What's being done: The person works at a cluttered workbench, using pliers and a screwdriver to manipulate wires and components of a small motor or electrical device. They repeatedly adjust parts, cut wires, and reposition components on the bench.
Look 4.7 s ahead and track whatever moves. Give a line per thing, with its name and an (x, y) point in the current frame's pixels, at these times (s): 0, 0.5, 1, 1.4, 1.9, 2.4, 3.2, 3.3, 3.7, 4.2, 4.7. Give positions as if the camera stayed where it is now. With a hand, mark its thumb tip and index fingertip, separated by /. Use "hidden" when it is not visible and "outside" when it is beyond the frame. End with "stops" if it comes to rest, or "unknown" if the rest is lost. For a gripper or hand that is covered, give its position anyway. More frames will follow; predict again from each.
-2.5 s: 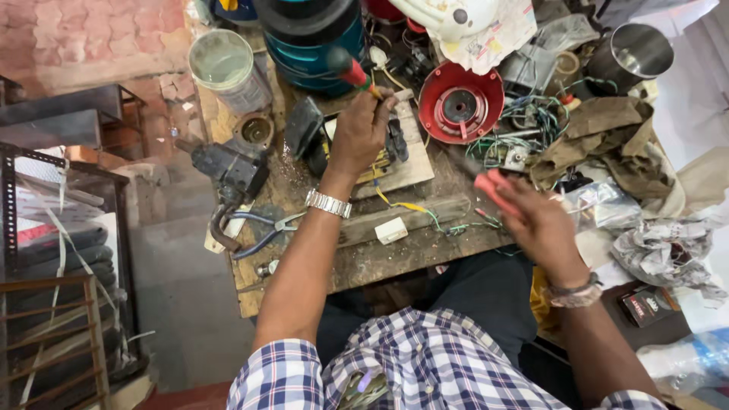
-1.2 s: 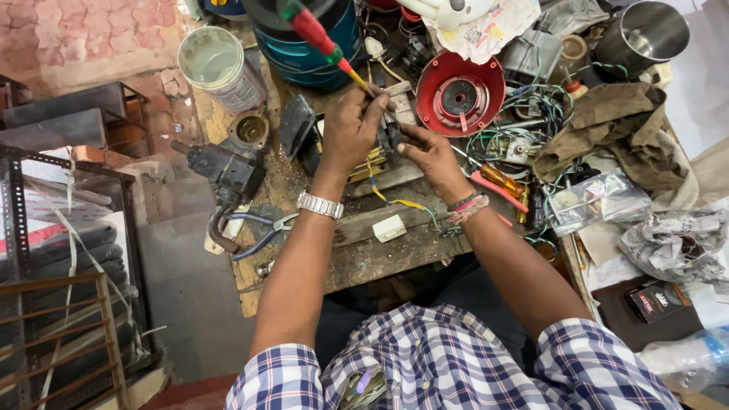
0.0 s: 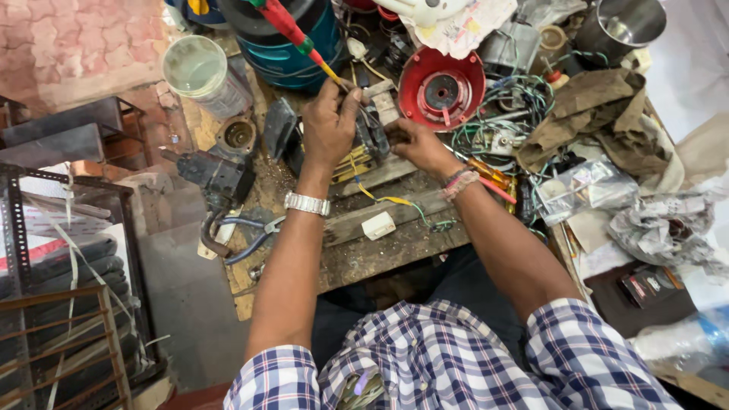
red-handled combination pliers: (484, 182) (484, 182) (484, 182) (484, 182) (484, 182) (489, 170) (486, 147) (485, 136) (466, 125) (465, 125) (469, 121)
long screwdriver with red and green handle: (322, 65) (341, 76) (494, 87) (551, 142) (584, 127) stops
left hand: (357, 89)/(355, 92) (371, 98)/(366, 96) (380, 109)/(370, 104) (379, 105)/(370, 104) (376, 95)/(368, 92) (378, 137)/(380, 104) (376, 135)/(377, 112) stops
right hand: (394, 147)/(384, 132) (391, 131)/(395, 102) (477, 116)/(479, 102) (561, 119)/(545, 121) (485, 206)/(483, 193) (486, 206)/(482, 196) (479, 165)/(459, 152) (469, 156)/(462, 149) (460, 134)/(443, 126) (445, 145)/(445, 136) (464, 138)/(451, 125)

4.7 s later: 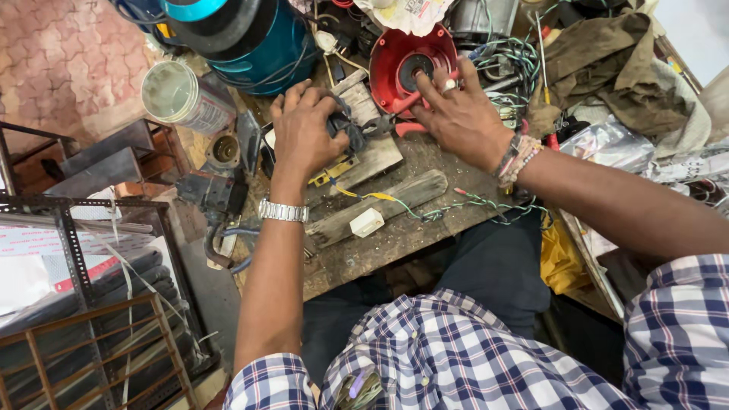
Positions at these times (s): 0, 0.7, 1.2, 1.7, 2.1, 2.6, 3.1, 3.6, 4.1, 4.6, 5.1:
red-handled combination pliers: (396, 118) (390, 105) (391, 118) (397, 124) (390, 106) (394, 105) (395, 104) (392, 112) (415, 116) (399, 116) (429, 122)
left hand: (341, 136)/(338, 112) (343, 139)/(335, 108) (343, 135)/(339, 112) (343, 136)/(336, 111) (345, 140)/(338, 113) (345, 142)/(340, 116) (344, 142)/(339, 117) (344, 140)/(338, 116) (387, 128)/(387, 110) (459, 146)/(423, 81) (415, 151)/(409, 102)
right hand: (437, 123)/(422, 111) (413, 108)/(410, 97) (421, 125)/(431, 123) (430, 133)/(432, 120) (423, 111)/(419, 99) (430, 103)/(415, 97) (430, 95)/(406, 91) (419, 109)/(407, 87) (444, 114)/(423, 89) (464, 127)/(466, 110) (458, 142)/(448, 107)

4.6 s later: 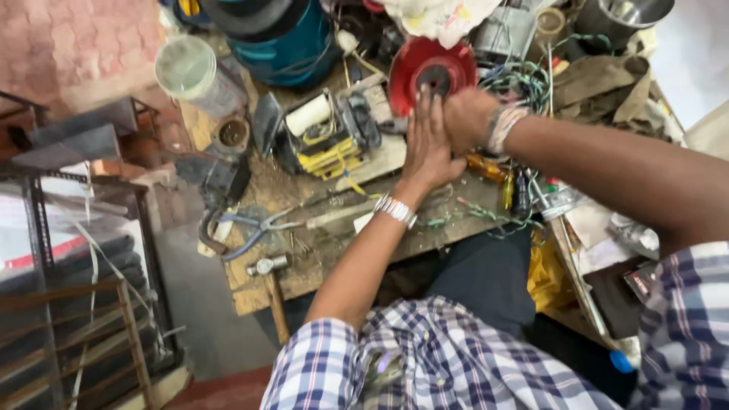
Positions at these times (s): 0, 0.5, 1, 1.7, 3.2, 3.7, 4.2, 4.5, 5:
red-handled combination pliers: (404, 126) (436, 135) (434, 201) (457, 239) (434, 201) (462, 180) stops
long screwdriver with red and green handle: (551, 112) (551, 112) (551, 112) (551, 112) (551, 112) (551, 112) (560, 126) (569, 167) (405, 248)
left hand: (463, 159)/(436, 94) (425, 160)/(425, 112) (383, 192)/(388, 184) (348, 217)/(342, 211) (351, 124)/(320, 84) (356, 142)/(322, 97) (364, 148)/(321, 90) (365, 150)/(323, 94) (350, 126)/(323, 96)
right hand: (467, 142)/(470, 126) (463, 156)/(457, 122) (465, 241)/(451, 216) (469, 279)/(461, 248) (442, 236)/(444, 220) (472, 212)/(476, 181) (559, 174)/(572, 154) (581, 196)/(596, 177) (425, 260)/(419, 239)

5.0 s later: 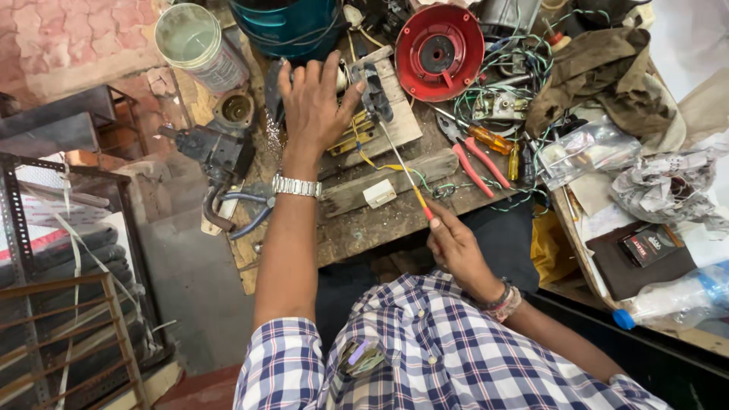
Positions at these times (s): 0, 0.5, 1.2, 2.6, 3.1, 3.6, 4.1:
long screwdriver with red and green handle: (421, 202) (413, 185) (387, 174) (386, 178) (426, 174) (549, 110) (549, 110)
black round motor fan: (377, 95) (377, 95) (377, 95) (380, 89) (404, 98) stops
left hand: (363, 84)/(334, 53) (373, 95)/(335, 50) (370, 95)/(332, 52) (366, 93)/(330, 53) (369, 95)/(332, 52) (354, 79)/(333, 49) (356, 77)/(336, 49)
right hand: (434, 222)/(425, 204) (426, 203)/(410, 193) (390, 191)/(381, 188) (389, 193)/(375, 192) (426, 198)/(423, 197) (447, 120)/(452, 102) (437, 108)/(436, 103)

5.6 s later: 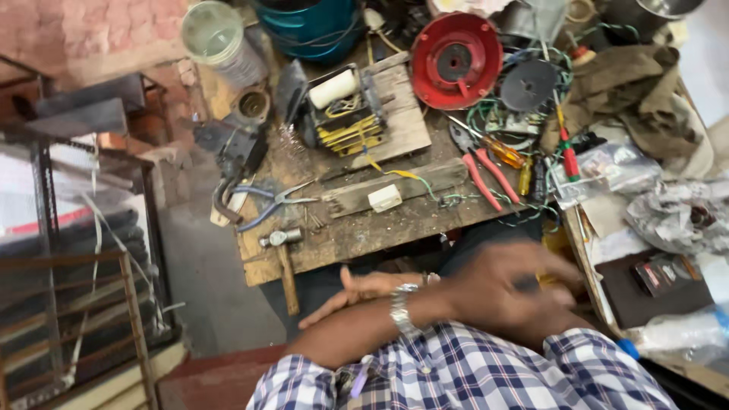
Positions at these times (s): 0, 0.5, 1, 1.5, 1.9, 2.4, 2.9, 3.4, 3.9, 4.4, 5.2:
steel T-handle socket wrench: hidden hidden hidden hidden hidden hidden hidden (563, 176) (567, 181) (471, 127) (411, 99)
left hand: (557, 304)/(562, 282) (573, 344)/(594, 317) (268, 210)/(263, 184) (270, 208)/(272, 193) (260, 191)/(254, 178) (231, 196)/(221, 173) (233, 200)/(218, 171) (285, 180)/(282, 175) (306, 184)/(302, 182) (303, 88)/(290, 71) (348, 49)/(339, 58)
right hand: (378, 220)/(358, 225) (380, 251)/(364, 258) (400, 274)/(387, 273) (396, 267)/(386, 266) (400, 264)/(390, 263) (402, 263)/(392, 263) (426, 247)/(415, 245) (566, 189)/(567, 178) (577, 192)/(583, 171) (496, 124)/(502, 109) (422, 82)/(424, 94)

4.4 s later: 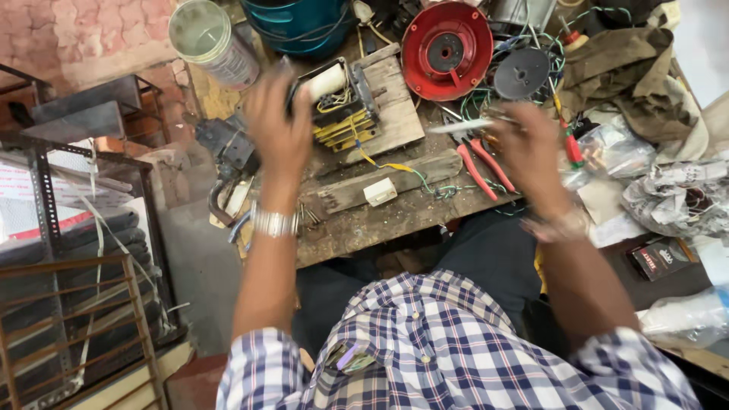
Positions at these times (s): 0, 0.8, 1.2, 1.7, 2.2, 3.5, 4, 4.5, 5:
steel T-handle socket wrench: (469, 125) (408, 101) (409, 103) (407, 100) (408, 103) (413, 96) (429, 75) (413, 96) (407, 101)
left hand: (304, 92)/(290, 76) (345, 52)/(336, 62) (346, 52)/(337, 63) (343, 52)/(334, 62) (342, 52)/(332, 65) stops
right hand: (494, 121)/(499, 107) (419, 83)/(421, 95) (419, 86)/(421, 98) (407, 83)/(423, 82) (413, 88)/(418, 89) (427, 98)/(428, 87) (421, 102)/(416, 94) (420, 90)/(423, 94) (420, 87)/(422, 100)

